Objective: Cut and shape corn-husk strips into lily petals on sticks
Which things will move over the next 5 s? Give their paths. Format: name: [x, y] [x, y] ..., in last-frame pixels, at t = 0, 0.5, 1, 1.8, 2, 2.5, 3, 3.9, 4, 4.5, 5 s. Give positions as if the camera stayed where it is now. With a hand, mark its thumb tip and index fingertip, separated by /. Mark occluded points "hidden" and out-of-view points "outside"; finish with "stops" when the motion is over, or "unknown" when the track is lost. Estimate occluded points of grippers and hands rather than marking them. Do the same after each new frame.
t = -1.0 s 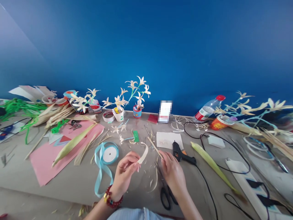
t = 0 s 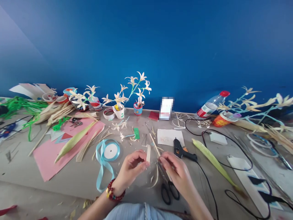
pale corn-husk strip: [148, 153] [146, 152] [148, 150] [151, 149] [151, 149] [151, 148] [145, 144] [151, 154] [151, 155] [152, 155] [152, 157]
black-handled scissors: [166, 185] [166, 186] [178, 184] [160, 177] [159, 176] [172, 164] [170, 165] [156, 176] [157, 176] stops
left hand: [149, 163]/[147, 165] [146, 157]/[145, 163] [149, 155]/[147, 157] [154, 153]/[151, 157] [154, 152]/[150, 157] [154, 153]/[150, 158] [148, 162]/[151, 159] [149, 157]/[148, 160] [150, 157]/[149, 160] [150, 158]/[148, 163] [152, 158]/[149, 163]
right hand: [161, 159]/[161, 167] [171, 195]/[170, 192] [182, 191]/[180, 183] [157, 185]/[158, 182] [156, 181]/[158, 181] [160, 171]/[161, 166] [158, 172]/[162, 168] [156, 184]/[155, 184] [156, 183]/[154, 183] [156, 183]/[155, 184] [157, 181]/[158, 184]

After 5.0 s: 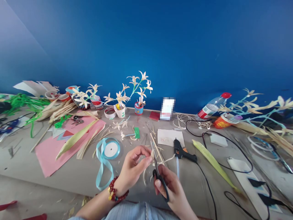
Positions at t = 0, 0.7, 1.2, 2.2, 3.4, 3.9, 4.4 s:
pale corn-husk strip: [152, 155] [150, 160] [150, 166] [154, 172] [141, 147] [142, 146] [147, 151]
black-handled scissors: [157, 172] [163, 178] [163, 180] [172, 160] [168, 169] [162, 186] [157, 187]
left hand: [152, 157]/[149, 161] [148, 160]/[144, 165] [150, 166]/[145, 167] [156, 168]/[154, 169] [144, 155]/[142, 161] [145, 157]/[144, 161] [149, 162]/[147, 166]
right hand: [156, 179]/[158, 183] [167, 188]/[165, 187] [167, 195]/[167, 190] [158, 169]/[163, 163] [160, 172]/[169, 176] [166, 195]/[171, 194] [162, 193]/[163, 191]

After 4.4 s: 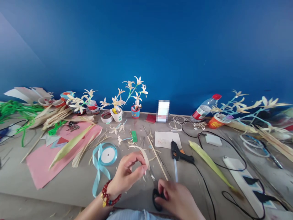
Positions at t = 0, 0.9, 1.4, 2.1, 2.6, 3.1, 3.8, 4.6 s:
pale corn-husk strip: [144, 155] [153, 165] [157, 163] [157, 163] [156, 166] [159, 166] [159, 162] [156, 160]
left hand: [146, 165]/[144, 170] [152, 166]/[149, 171] [152, 167]/[150, 174] [154, 174]/[150, 176] [153, 172]/[150, 176] [152, 170]/[151, 176] [151, 173]/[150, 174] [153, 171]/[150, 173]
right hand: [161, 197]/[162, 194] [155, 170]/[158, 175] [155, 167]/[161, 174] [155, 168]/[159, 174] [157, 175]/[161, 178] [156, 170]/[159, 177] [155, 169]/[157, 176] [155, 166]/[160, 171]

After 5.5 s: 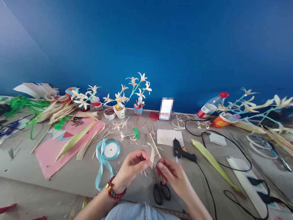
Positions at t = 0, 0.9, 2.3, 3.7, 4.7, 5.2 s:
pale corn-husk strip: [152, 154] [149, 157] [148, 162] [153, 170] stops
black-handled scissors: [159, 186] [160, 186] [186, 167] [161, 184] stops
thin wooden stick: [158, 153] [158, 153] [169, 152] [170, 149] stops
left hand: [150, 163]/[148, 164] [143, 158]/[140, 158] [151, 166]/[148, 166] [151, 163]/[146, 166] stops
right hand: [157, 164]/[159, 174] [165, 195]/[167, 197] [173, 171]/[175, 164] [163, 193]/[160, 186] [160, 191]/[160, 188] [159, 189]/[163, 189]

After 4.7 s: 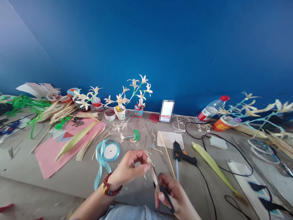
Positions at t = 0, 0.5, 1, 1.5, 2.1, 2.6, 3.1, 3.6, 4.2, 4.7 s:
pale corn-husk strip: [154, 175] [154, 175] [156, 179] [158, 193] [163, 161] [153, 155] [146, 147] [148, 150] stops
black-handled scissors: [161, 186] [160, 185] [175, 164] [167, 175] [196, 165] [173, 167] [162, 174] [160, 176] stops
left hand: [150, 166]/[146, 168] [149, 165]/[145, 167] [156, 170]/[152, 178] [155, 185]/[153, 190] [164, 178]/[166, 172] [156, 163]/[157, 172] [151, 157]/[150, 164] [152, 156]/[150, 162] [152, 157]/[150, 163] [153, 159]/[150, 163]
right hand: [160, 194]/[160, 191] [159, 192]/[162, 192] [163, 175]/[165, 164] [163, 183]/[169, 176] [174, 164]/[182, 162] [158, 169]/[165, 168] [163, 185]/[161, 183] [159, 186]/[159, 186] [161, 189]/[160, 187] [160, 188]/[161, 186]

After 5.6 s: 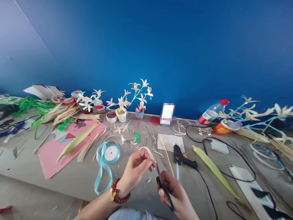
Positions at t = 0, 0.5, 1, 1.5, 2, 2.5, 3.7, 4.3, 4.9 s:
pale corn-husk strip: [149, 152] [149, 151] [149, 151] [147, 151] [148, 151] [148, 150] [149, 147] stops
left hand: [154, 159]/[151, 165] [154, 158]/[150, 164] [153, 160]/[150, 167] [153, 161]/[150, 168] [154, 161]/[151, 168] [153, 162]/[151, 169] stops
right hand: [159, 189]/[162, 189] [161, 189]/[164, 190] [162, 193]/[163, 191] [162, 192]/[162, 191] [163, 194]/[162, 192] [165, 195]/[163, 192] [163, 192]/[163, 192] stops

